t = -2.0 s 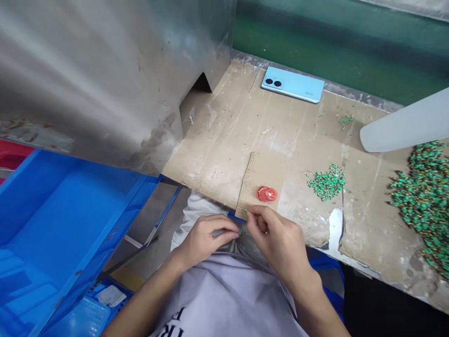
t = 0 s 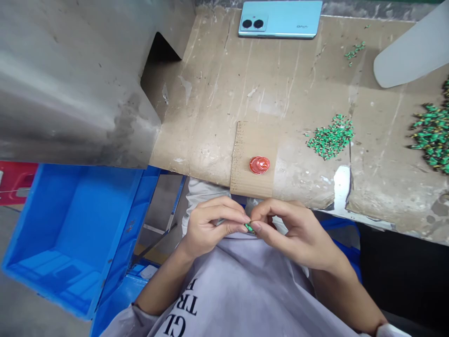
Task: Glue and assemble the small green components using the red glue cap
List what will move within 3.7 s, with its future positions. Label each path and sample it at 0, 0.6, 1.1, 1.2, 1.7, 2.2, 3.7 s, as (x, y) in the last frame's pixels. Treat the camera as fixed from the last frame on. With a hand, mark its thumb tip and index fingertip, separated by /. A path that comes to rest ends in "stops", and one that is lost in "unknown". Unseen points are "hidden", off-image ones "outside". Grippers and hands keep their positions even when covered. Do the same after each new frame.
green and gold component: (249, 227) (252, 231) (252, 229) (253, 230) (253, 236) (253, 246) (262, 236)
left hand: (238, 229)/(236, 225) (239, 233)/(238, 228) (238, 230)/(236, 230) (238, 229)/(236, 229) (245, 243)/(231, 235) (237, 243)/(234, 250) (251, 251)/(237, 222)
right hand: (235, 222)/(238, 231) (240, 226)/(239, 235) (237, 234)/(237, 234) (236, 236)/(237, 234) (239, 238)/(243, 240) (242, 248)/(239, 257) (258, 244)/(250, 251)

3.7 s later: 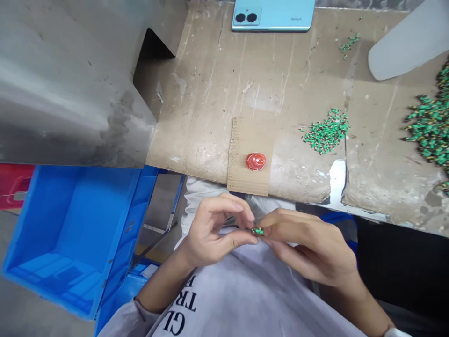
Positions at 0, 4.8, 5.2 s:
right hand: (255, 239)/(246, 245) (273, 161)/(272, 164) (259, 192)/(255, 197)

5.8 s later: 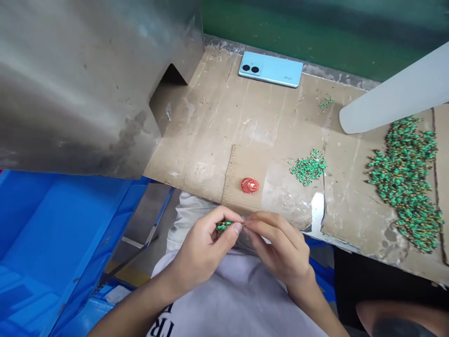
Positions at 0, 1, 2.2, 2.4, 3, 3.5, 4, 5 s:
bunch of green and gold components: (223, 226) (222, 209) (226, 213) (226, 213) (205, 208) (200, 215) (210, 215) (209, 223)
tiny green pin piece: (243, 224) (258, 188) (259, 188) (260, 187) (233, 211) (228, 207) (232, 208) (240, 223)
left hand: (227, 222)/(228, 227) (221, 210)/(225, 214) (220, 213)/(221, 218) (216, 213)/(217, 214) (194, 201)/(194, 204) (191, 205)/(193, 206) (200, 211)/(202, 208) (217, 225)/(212, 219)
right hand: (236, 224)/(227, 227) (247, 192)/(245, 195) (247, 190)/(245, 193) (248, 190)/(246, 192) (226, 209)/(222, 215) (221, 206)/(217, 214) (225, 209)/(221, 215) (228, 222)/(227, 228)

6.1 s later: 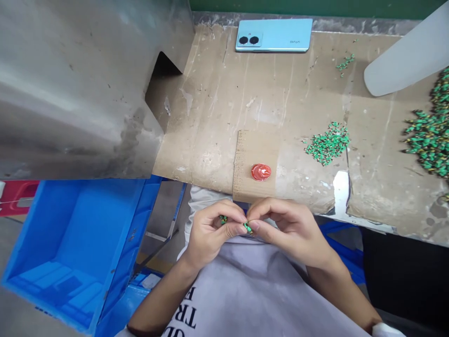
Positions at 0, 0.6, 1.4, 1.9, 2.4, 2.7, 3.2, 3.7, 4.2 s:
bunch of green and gold components: (224, 220) (225, 221) (228, 227) (227, 222) (222, 233) (222, 231) (219, 224) (219, 231) (229, 224)
green and gold component: (248, 227) (250, 232) (251, 238) (253, 232) (256, 232) (252, 232) (252, 229) (251, 235) (262, 232)
left hand: (238, 227)/(232, 224) (238, 231)/(234, 228) (240, 238)/(233, 237) (245, 236)/(239, 227) (233, 232)/(244, 233) (230, 232)/(235, 238) (244, 233)/(232, 223) (249, 240)/(212, 237) (247, 225)/(227, 228)
right hand: (231, 222)/(233, 228) (237, 227)/(238, 234) (238, 240)/(236, 242) (244, 238)/(238, 242) (251, 232)/(240, 244) (252, 240)/(240, 248) (244, 233)/(238, 235) (240, 238)/(238, 240) (252, 236)/(245, 236)

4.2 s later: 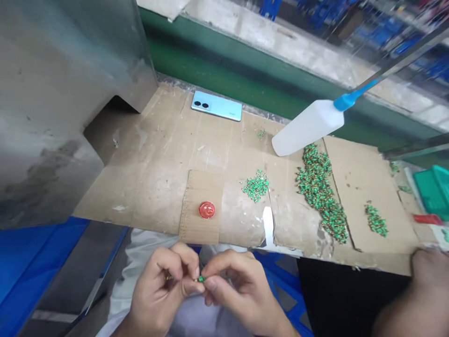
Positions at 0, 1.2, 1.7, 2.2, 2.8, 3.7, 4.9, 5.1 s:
bunch of green and gold components: (168, 276) (177, 249) (184, 253) (181, 260) (191, 262) (182, 266) (178, 258) (177, 245)
tiny green pin piece: hidden hidden hidden hidden (269, 209) (213, 257) (210, 241) (224, 211)
left hand: (186, 273)/(165, 282) (172, 246)/(168, 235) (176, 248)/(174, 244) (180, 254)/(176, 253) (190, 255)/(196, 254) (194, 259)/(199, 264) (186, 252)/(191, 256) (177, 249)/(180, 243)
right hand: (189, 287)/(185, 288) (246, 199)/(244, 199) (249, 200)/(246, 200) (249, 192)/(247, 195) (256, 208)/(259, 202) (202, 258)/(194, 262) (200, 239)/(197, 247) (212, 216)/(210, 221)

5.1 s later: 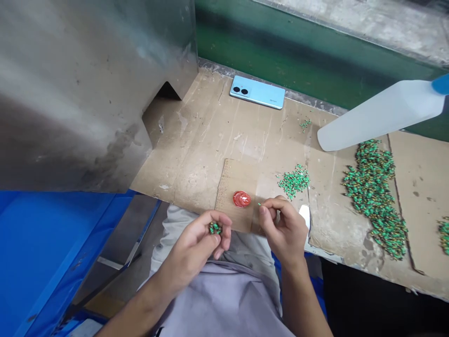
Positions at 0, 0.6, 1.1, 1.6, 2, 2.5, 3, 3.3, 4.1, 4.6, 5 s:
bunch of green and gold components: (215, 228) (212, 224) (207, 230) (185, 221) (187, 224) (197, 229) (205, 237) (207, 236) (207, 241) (207, 245) (206, 249)
tiny green pin piece: (260, 204) (251, 202) (253, 203) (244, 210) (236, 216) (226, 224) (232, 237) (233, 238) (228, 248) hidden hidden
green and gold component: hidden hidden hidden hidden hidden (211, 226) (222, 242) (226, 243) (226, 252) (226, 259) (226, 263)
left hand: (215, 232)/(217, 227) (215, 228)/(213, 222) (212, 228)/(210, 227) (188, 217)/(188, 210) (191, 223)/(189, 218) (201, 228)/(200, 221) (213, 243)/(205, 237) (216, 245)/(207, 238) (218, 258)/(209, 249) (220, 265)/(207, 256) (215, 270)/(205, 257)
right hand: (246, 207)/(244, 212) (240, 203)/(237, 209) (242, 206)/(240, 212) (216, 219)/(214, 231) (218, 219)/(218, 231) (220, 225)/(217, 233) (221, 238)/(222, 247) (219, 239)/(220, 244) (212, 248)/(216, 256) (214, 252)/(215, 264) (217, 260)/(214, 268)

